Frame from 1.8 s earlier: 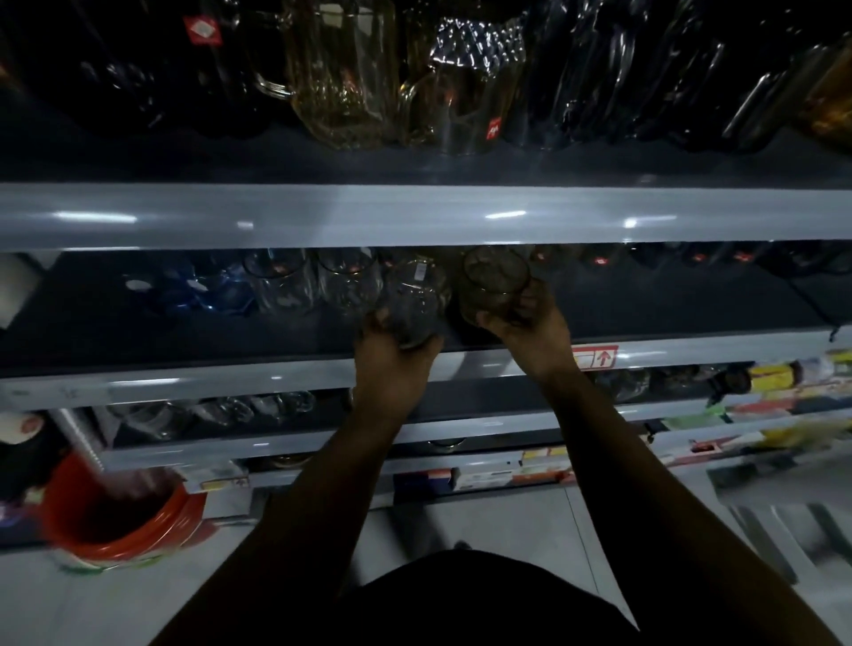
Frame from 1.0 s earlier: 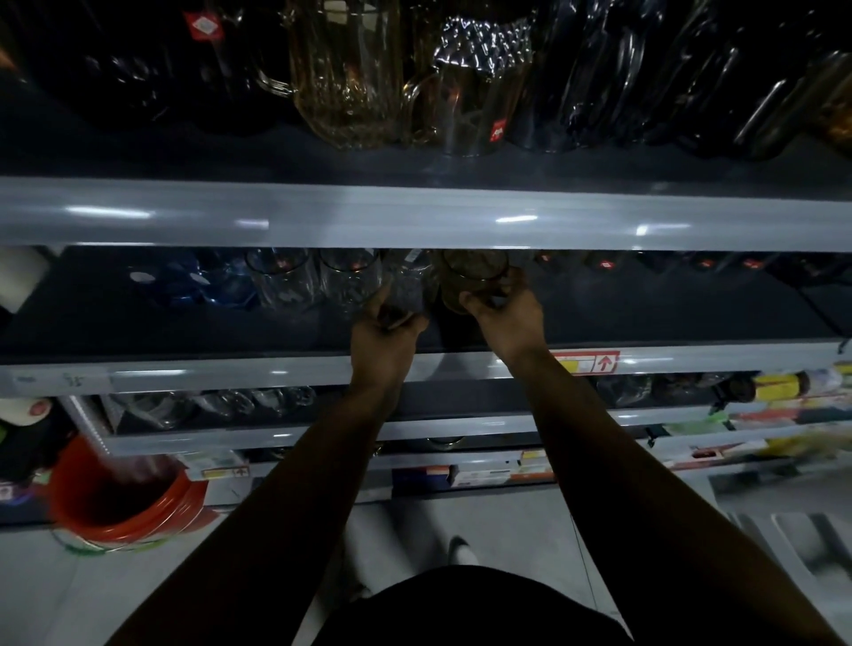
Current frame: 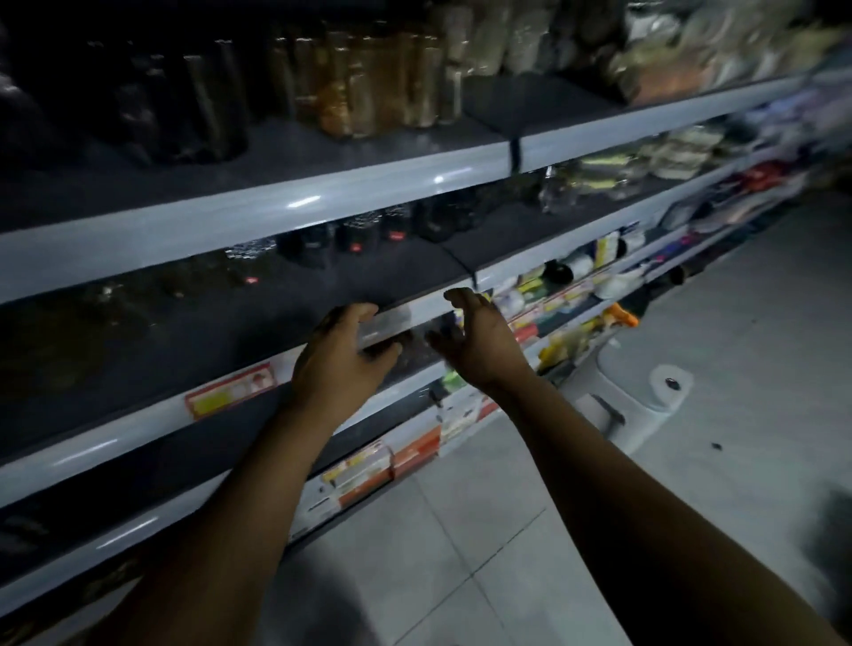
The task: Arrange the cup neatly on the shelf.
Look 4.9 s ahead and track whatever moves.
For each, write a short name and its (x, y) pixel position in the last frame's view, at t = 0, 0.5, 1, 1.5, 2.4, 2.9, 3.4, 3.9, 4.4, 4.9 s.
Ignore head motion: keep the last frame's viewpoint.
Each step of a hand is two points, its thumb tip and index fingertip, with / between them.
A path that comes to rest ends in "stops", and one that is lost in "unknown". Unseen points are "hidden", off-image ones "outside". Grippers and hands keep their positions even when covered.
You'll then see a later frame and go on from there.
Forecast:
smoky gray glass mug: hidden hidden hidden (462, 211) (466, 221) (489, 240) (434, 329) (177, 404) outside (11, 402)
clear glass mug with red sticker: (555, 190) (555, 190) (555, 190) (559, 191) (546, 207) (530, 234) (472, 289) (273, 344) (141, 340) (126, 324)
left hand: (397, 347)/(376, 311) (510, 274)/(494, 256) (490, 233)/(463, 214) (478, 220)/(475, 217) (444, 233)/(452, 244) (456, 249)/(468, 265) (404, 342)/(414, 349) (140, 416)/(166, 431) outside (13, 419)/outside
right hand: (428, 337)/(449, 296) (554, 262)/(572, 241) (575, 230)/(595, 219) (564, 191)/(571, 193) (564, 207)/(574, 220) (552, 232)/(578, 242) (501, 282)/(532, 292) (307, 337)/(333, 355) (171, 352)/(154, 365) (146, 333)/(130, 347)

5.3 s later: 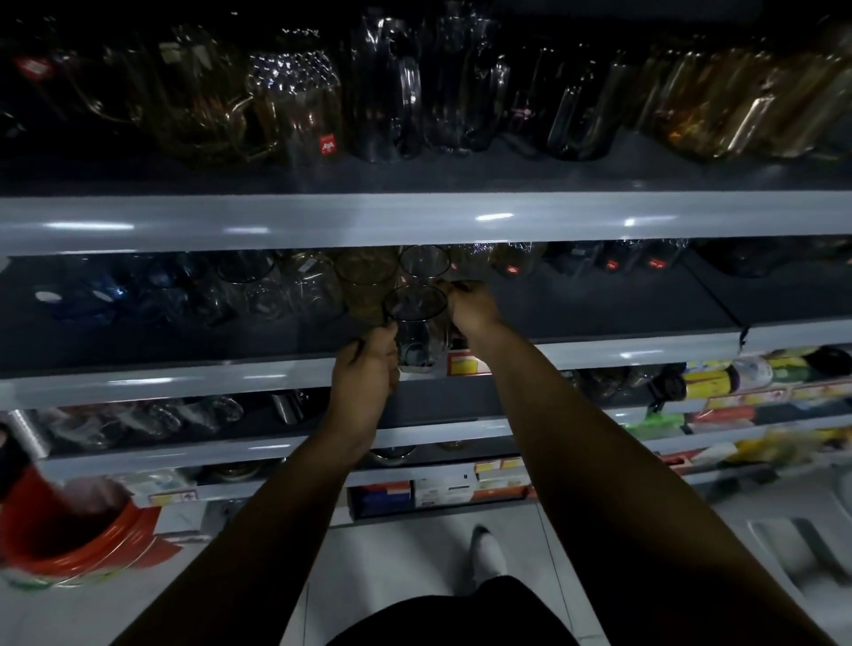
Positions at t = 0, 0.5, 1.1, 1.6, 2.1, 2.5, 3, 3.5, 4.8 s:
smoky gray glass mug: (417, 325) (456, 324) (618, 363) (715, 361) (687, 334) (616, 282) (588, 267) (597, 270) (597, 270)
left hand: (392, 328)/(381, 359) (431, 324)/(420, 356) (595, 352)/(613, 380) (665, 360)/(675, 352) (716, 371)/(690, 340) (667, 323)/(615, 279) (607, 306)/(589, 270) (653, 306)/(629, 282) (770, 264)/(753, 242)
right hand: (435, 281)/(432, 289) (506, 333)/(495, 323) (596, 396)/(626, 344) (732, 375)/(723, 360) (716, 344)/(686, 334) (645, 294)/(643, 282) (615, 281)/(622, 258) (699, 303)/(708, 292) (821, 262)/(827, 252)

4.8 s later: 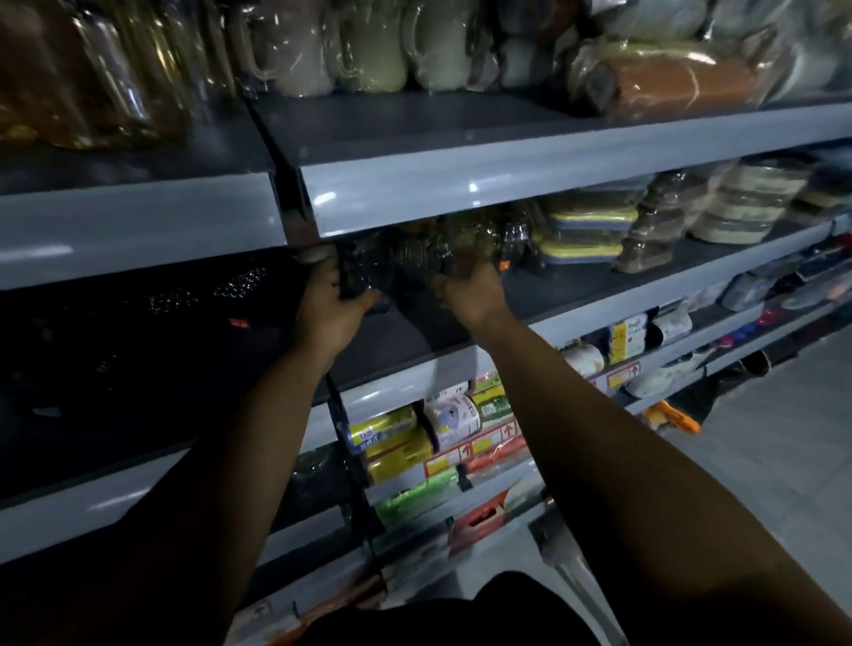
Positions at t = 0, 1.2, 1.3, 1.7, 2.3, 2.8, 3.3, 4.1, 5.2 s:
dark glass mug: (362, 266) (248, 329) (221, 335) (173, 351) (170, 335) (158, 343) stops
dark ribbed glass mug: (423, 253) (369, 302) (333, 308) (269, 328) (261, 320) (255, 324) (251, 314) stops
smooth amber glass with orange sticker: (469, 237) (469, 237) (469, 237) (469, 237) (469, 237) (469, 237) (469, 237) (469, 237) (435, 275)
textured amber glass with orange sticker: (506, 241) (506, 241) (506, 241) (506, 241) (506, 241) (506, 241) (506, 241) (509, 241) (494, 273)
left hand: (378, 295)/(359, 270) (225, 349)/(232, 382) (200, 358)/(205, 392) (158, 377)/(165, 412) (162, 370)/(182, 384) (150, 405)/(138, 377) (288, 373)/(274, 340) (464, 289)/(452, 246) (474, 293)/(430, 254)
right hand: (428, 280)/(443, 266) (390, 313)/(394, 335) (350, 312)/(355, 341) (277, 333)/(279, 362) (260, 335)/(256, 358) (269, 330)/(275, 347) (351, 336)/(361, 319) (515, 278)/(530, 234) (483, 300)/(508, 253)

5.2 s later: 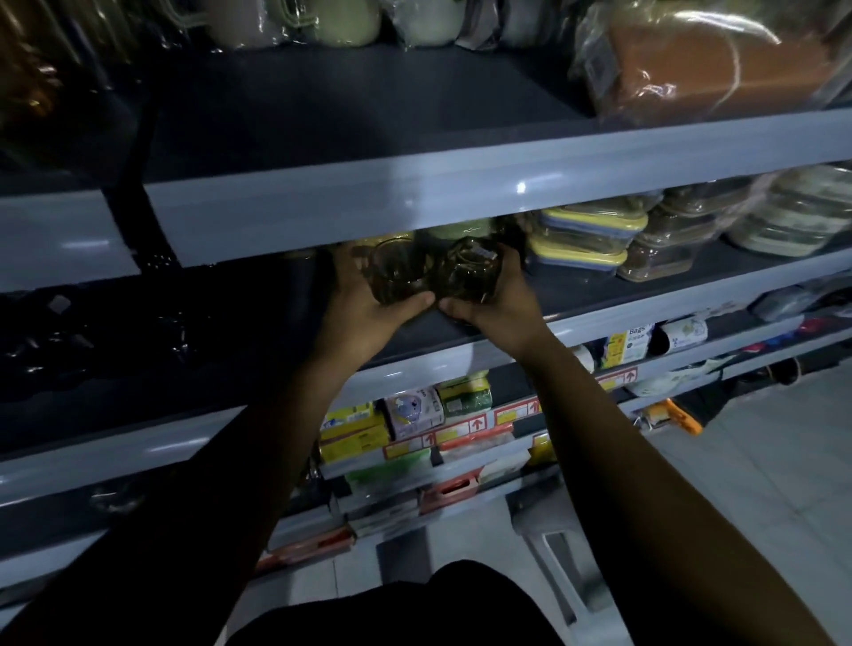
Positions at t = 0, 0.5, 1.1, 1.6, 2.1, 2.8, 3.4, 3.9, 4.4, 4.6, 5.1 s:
smooth amber glass with orange sticker: (398, 269) (376, 325) outside hidden hidden hidden hidden hidden hidden hidden hidden
textured amber glass with orange sticker: (470, 269) (473, 305) outside hidden hidden hidden hidden hidden hidden hidden hidden
left hand: (431, 299)/(387, 249) (401, 360)/(373, 315) outside unknown
right hand: (445, 305)/(486, 250) (438, 328)/(457, 283) outside unknown

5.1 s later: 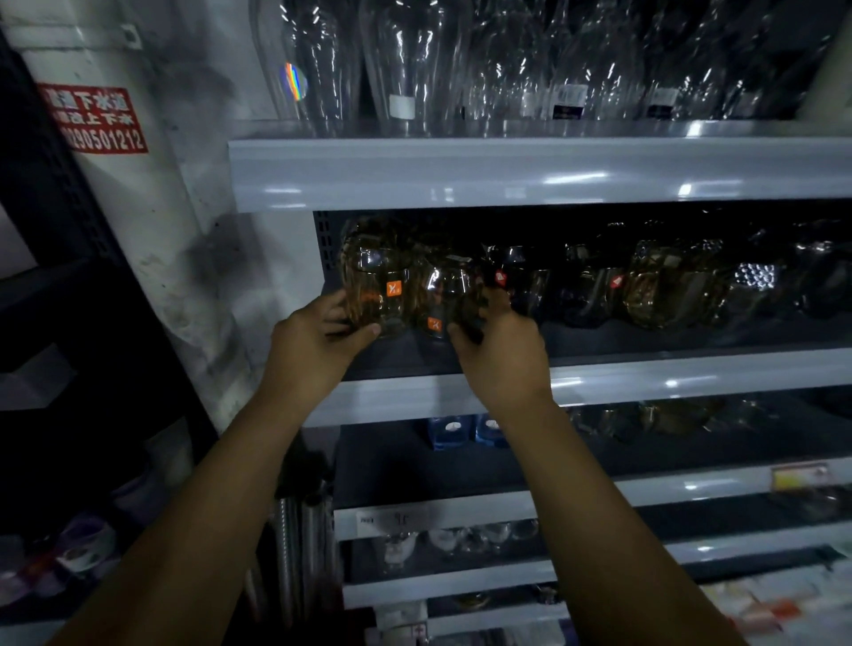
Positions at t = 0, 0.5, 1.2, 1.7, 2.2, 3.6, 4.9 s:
clear rounded glass tumbler: hidden hidden hidden hidden outside (808, 501) (649, 509)
left hand: (379, 330)/(361, 286) (440, 393)/(429, 356) (772, 586)/(745, 525) (839, 598)/(798, 534) (812, 546)/(770, 510) (798, 524)/(796, 493) (605, 539)/(598, 538)
right hand: (451, 323)/(479, 299) (496, 396)/(509, 358) (831, 572)/(828, 502) outside (817, 530)/(799, 492) (817, 523)/(827, 499) (647, 529)/(649, 489)

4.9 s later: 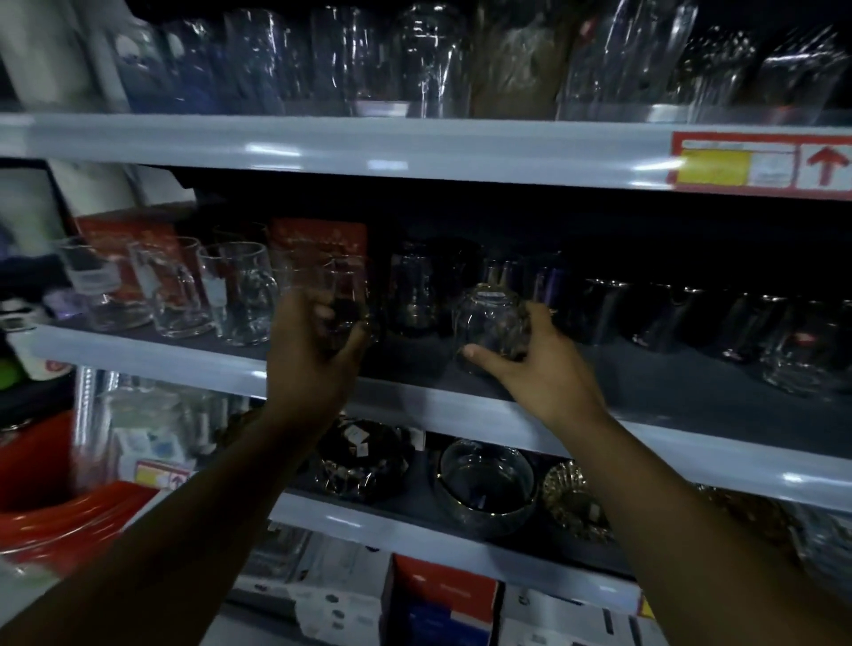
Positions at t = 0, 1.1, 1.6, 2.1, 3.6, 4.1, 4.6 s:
clear rounded glass tumbler: (489, 328) (509, 323) (509, 323) (509, 323) (502, 324) (485, 325) (420, 314)
smoky glass cup: (341, 301) (586, 326) (623, 319) (614, 317) (603, 318) stops
smoky glass cup: (415, 290) (415, 290) (415, 290) (410, 283) (703, 335) (694, 330) (694, 330)
left hand: (366, 326)/(340, 306) (612, 392)/(599, 324) (443, 314)/(405, 295) (455, 306)/(408, 286) (511, 370)/(490, 346) (509, 356)/(467, 337) (440, 334)/(406, 324)
right hand: (465, 348)/(509, 309) (572, 359)/(600, 315) (603, 320)/(641, 297) (592, 321)/(632, 298) (682, 320)/(723, 309) (677, 320)/(715, 298) (455, 341)/(450, 324)

